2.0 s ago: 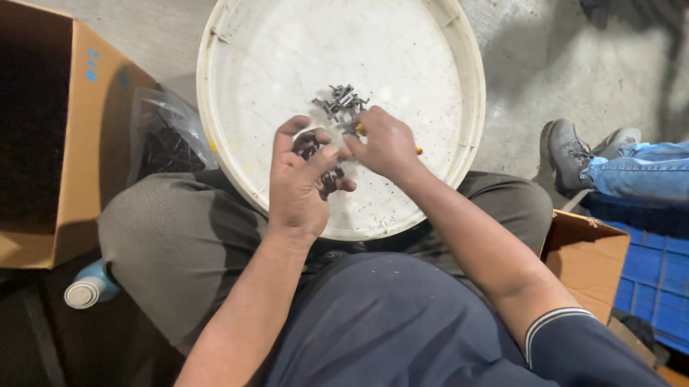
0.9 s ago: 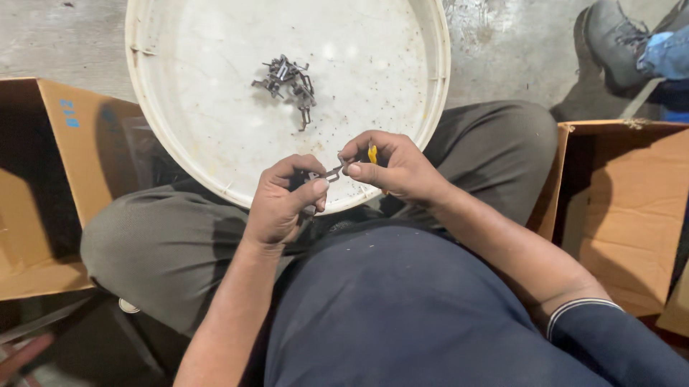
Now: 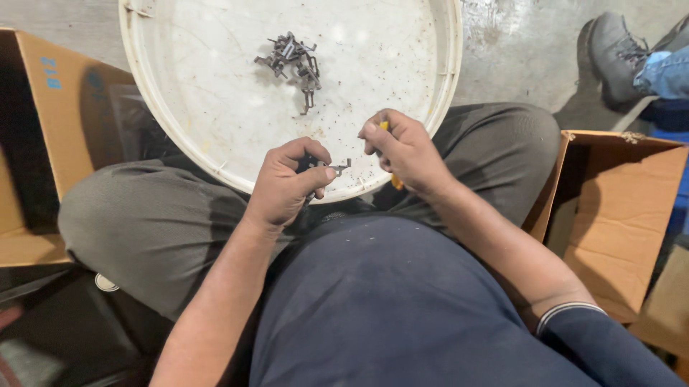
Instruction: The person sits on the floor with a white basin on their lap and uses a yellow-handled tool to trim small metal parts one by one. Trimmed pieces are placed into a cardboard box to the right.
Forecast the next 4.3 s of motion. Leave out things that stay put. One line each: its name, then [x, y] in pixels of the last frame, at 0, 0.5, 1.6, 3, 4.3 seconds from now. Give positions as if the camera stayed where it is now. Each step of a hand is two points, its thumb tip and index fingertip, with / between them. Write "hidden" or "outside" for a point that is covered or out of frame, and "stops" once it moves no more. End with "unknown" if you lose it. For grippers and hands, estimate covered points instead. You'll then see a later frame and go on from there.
yellow-handled trimming knife: [389, 151] [369, 138] [367, 159] stops
left hand: [333, 174]/[329, 166] [322, 157]/[324, 150] [332, 168]/[336, 154] [333, 160]/[335, 156] [332, 155]/[336, 157]
right hand: [366, 130]/[363, 138] [347, 154]/[352, 143] [341, 178]/[367, 162] [339, 162]/[373, 158] [338, 164]/[374, 161]

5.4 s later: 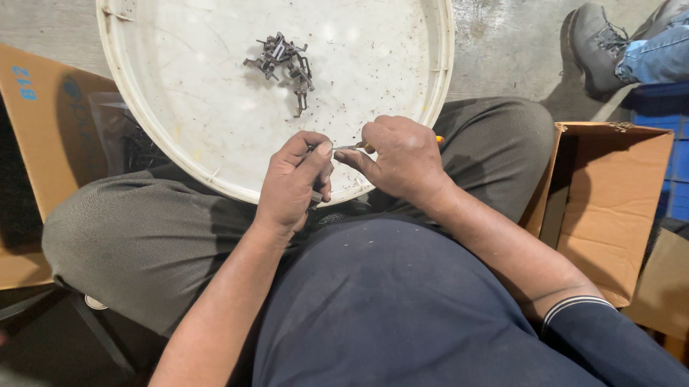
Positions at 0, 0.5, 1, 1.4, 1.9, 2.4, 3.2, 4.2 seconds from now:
yellow-handled trimming knife: [369, 147] [370, 145] [370, 150] [375, 137] [377, 146] [375, 145] [364, 158] [392, 114]
handful of small dark metal parts: [319, 172] [319, 177] [318, 177] [318, 173] [325, 165] [325, 164] [323, 165] [326, 136]
left hand: [327, 146]/[331, 151] [323, 145]/[329, 148] [324, 143]/[329, 147] [320, 142]/[327, 146] [320, 139]/[326, 148] [315, 136]/[323, 148] [318, 135]/[326, 153] [327, 110]/[333, 124]
right hand: [337, 156]/[375, 151] [335, 156]/[376, 152] [337, 156]/[375, 154] [349, 156]/[353, 144] [359, 154]/[355, 148] [357, 160]/[350, 148] [334, 173]/[370, 162] [364, 127]/[362, 119]

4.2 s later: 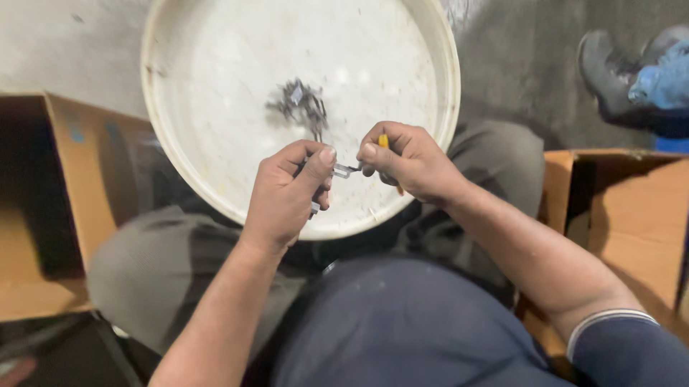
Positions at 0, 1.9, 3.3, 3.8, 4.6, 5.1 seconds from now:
yellow-handled trimming knife: [386, 151] [340, 133] [350, 146] [350, 144] [426, 153] [415, 155]
handful of small dark metal parts: [328, 175] hidden [323, 159] [324, 158] [319, 162] [310, 168]
right hand: [362, 164]/[361, 157] [332, 135]/[321, 126] [326, 185]/[360, 155] [326, 182]/[360, 152] [333, 192]/[358, 164] [321, 200]/[336, 171]

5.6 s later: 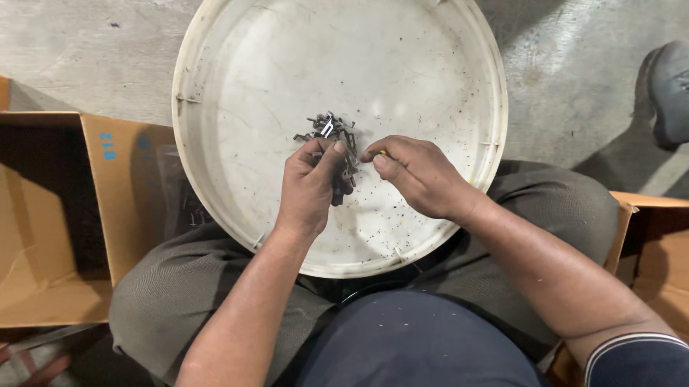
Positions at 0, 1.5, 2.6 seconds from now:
yellow-handled trimming knife: [382, 154] hidden [381, 206]
handful of small dark metal parts: [341, 177] [341, 179] [362, 213]
left hand: [338, 147]/[342, 160] [336, 150]/[345, 158] [356, 186]/[360, 194]
right hand: [370, 163]/[360, 156] [378, 155]/[370, 152] [367, 244]/[396, 210]

